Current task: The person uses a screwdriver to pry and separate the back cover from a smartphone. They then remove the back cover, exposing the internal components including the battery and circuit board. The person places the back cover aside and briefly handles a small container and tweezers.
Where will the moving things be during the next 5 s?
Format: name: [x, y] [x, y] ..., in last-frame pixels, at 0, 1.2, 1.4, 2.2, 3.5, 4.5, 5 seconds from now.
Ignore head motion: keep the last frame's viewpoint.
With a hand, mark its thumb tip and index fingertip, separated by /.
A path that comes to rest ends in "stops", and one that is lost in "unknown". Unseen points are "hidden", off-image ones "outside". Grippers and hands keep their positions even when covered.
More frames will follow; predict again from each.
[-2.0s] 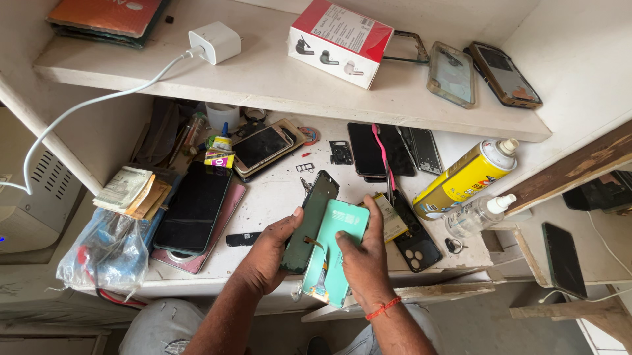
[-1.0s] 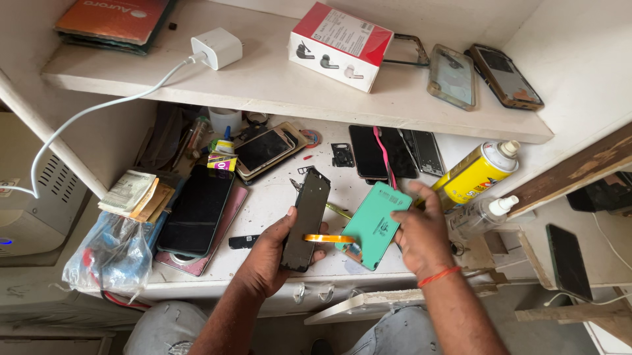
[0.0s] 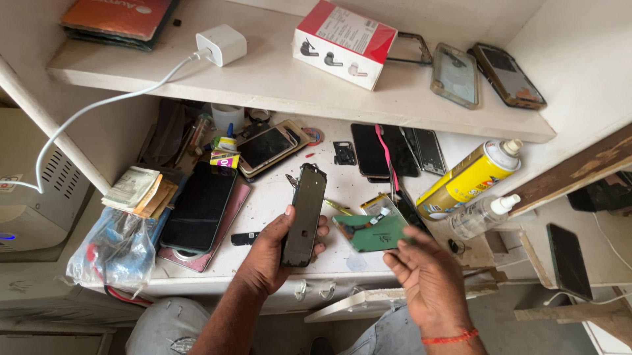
opened smartphone body: [304, 216] [312, 220] [324, 209] [324, 218] [310, 256] stops
green-backed phone panel: [371, 232] [378, 216] stops
left hand: [286, 205]/[316, 213] [305, 211]/[323, 215] [336, 226]/[320, 207] [290, 212]/[285, 207] [300, 224]/[305, 228] [303, 223]/[307, 231] [286, 216]/[303, 221]
right hand: [406, 246]/[407, 233] [325, 206]/[323, 193] [333, 197]/[324, 196] [348, 190]/[335, 189] [334, 219]/[325, 222] [336, 222]/[327, 224] [329, 222]/[324, 226]

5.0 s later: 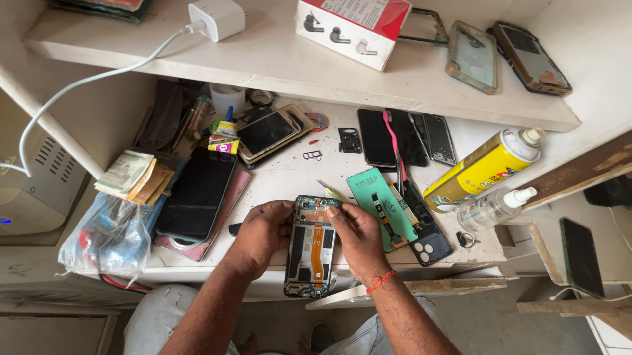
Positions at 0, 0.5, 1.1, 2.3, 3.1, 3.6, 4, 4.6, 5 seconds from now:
left hand: [288, 205]/[305, 210] [307, 218]/[311, 219] [307, 218]/[311, 216] [289, 205]/[305, 208] [316, 216]/[300, 200] [311, 220]/[295, 183] [313, 220]/[294, 185] [318, 224]/[301, 189] [318, 225]/[300, 192]
right hand: [332, 212]/[327, 215] [331, 215]/[329, 221] [333, 215]/[329, 219] [329, 214]/[327, 223] [326, 215]/[320, 215] [325, 214]/[321, 210] [355, 174]/[354, 165] [356, 139]/[343, 134] [319, 138]/[313, 118]

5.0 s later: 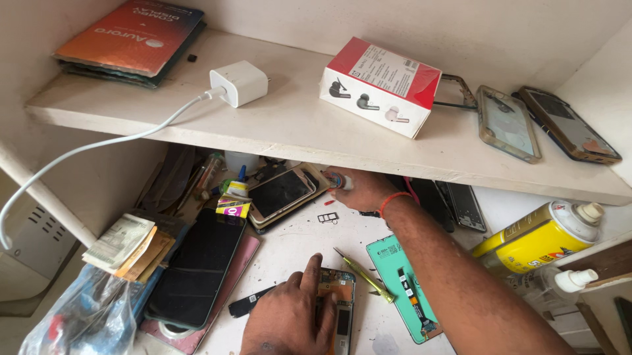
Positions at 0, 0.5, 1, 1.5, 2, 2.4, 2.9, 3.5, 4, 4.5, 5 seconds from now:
black smartphone: [427, 201] [427, 201] [427, 201] [427, 201] [427, 201] [427, 201] [427, 201] [427, 201] [409, 201] [411, 203] [415, 202]
right hand: [334, 195]/[328, 174] [348, 179]/[351, 158] [346, 197]/[329, 198] [368, 202]/[346, 204] [368, 203]/[350, 199] [377, 211]/[357, 207] [390, 215]/[375, 209] [393, 217]/[387, 211] [383, 220]/[376, 189] [385, 222]/[371, 186] [383, 214]/[374, 181]

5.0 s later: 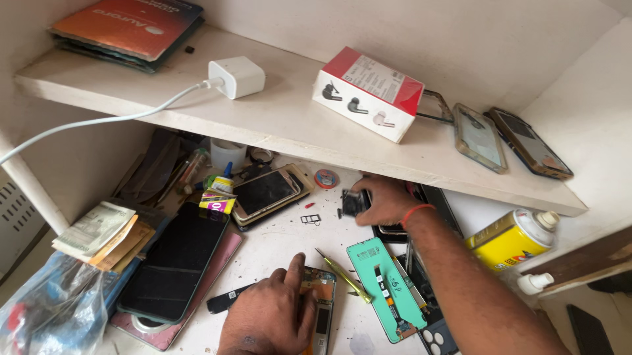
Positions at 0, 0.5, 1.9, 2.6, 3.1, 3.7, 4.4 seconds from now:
opened smartphone body: [313, 319] [315, 322] [317, 319] [303, 335] [299, 351] [299, 351] [300, 346]
small white plastic container: [228, 154] [228, 154] [228, 157] [340, 255] [321, 277] stops
left hand: [313, 295]/[296, 256] [314, 295]/[297, 257] [315, 305]/[297, 260] [314, 294]/[287, 239] [316, 311]/[291, 240] [320, 311]/[294, 250] [320, 308]/[291, 249]
right hand: [362, 221]/[355, 188] [368, 223]/[360, 190] [241, 156]/[247, 145] [351, 284]/[345, 270] [346, 303]/[334, 288] [345, 300]/[344, 272] [405, 287]/[399, 271]

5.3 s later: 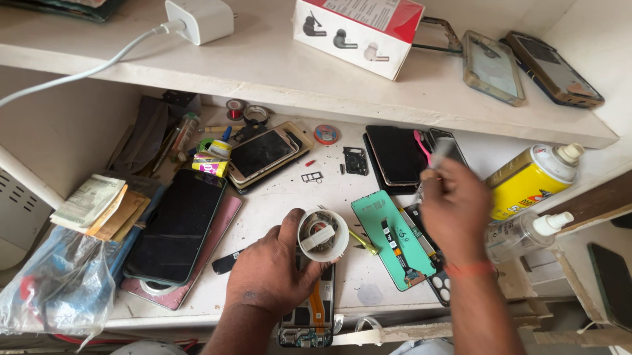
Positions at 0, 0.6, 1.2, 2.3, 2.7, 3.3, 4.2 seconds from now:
metal tweezers: [432, 173] [378, 257] [368, 261] [371, 257] [373, 256] [372, 257] [381, 251]
left hand: [326, 266]/[298, 208] [336, 261]/[298, 207] stops
right hand: [424, 173]/[428, 157] [374, 258]/[386, 246] [363, 261]/[371, 248] [366, 256]/[375, 244] [368, 256]/[377, 244] [364, 256]/[374, 244] [377, 252]/[385, 241]

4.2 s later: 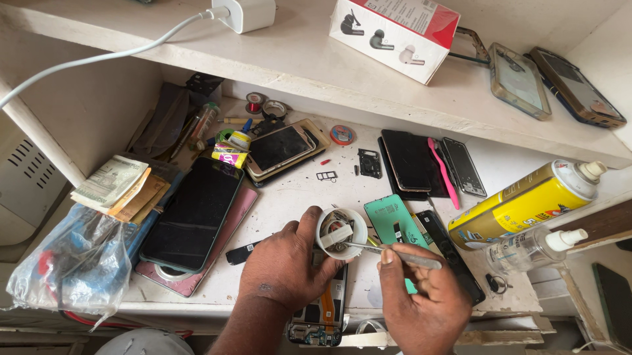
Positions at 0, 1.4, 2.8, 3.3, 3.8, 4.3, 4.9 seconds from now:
opened smartphone body: [321, 298] [318, 297] [318, 296] [318, 296] [320, 296] [324, 275] [323, 277]
small white plastic container: [342, 234] [337, 232] [337, 232] [337, 232] [340, 230] [282, 138] [278, 137]
metal tweezers: [395, 254] [409, 224] [427, 206] [389, 213] [376, 200] stops
left hand: [347, 263]/[312, 208] [342, 263]/[308, 211] [344, 263]/[309, 214] [344, 262]/[308, 213] [349, 259]/[311, 212] [336, 250]/[310, 214] [334, 250]/[310, 211]
right hand: [387, 256]/[397, 245] [405, 226]/[411, 218] [428, 211]/[431, 203] [404, 224]/[409, 217] [357, 252]/[358, 234] [292, 151]/[294, 143] [370, 238]/[377, 235]

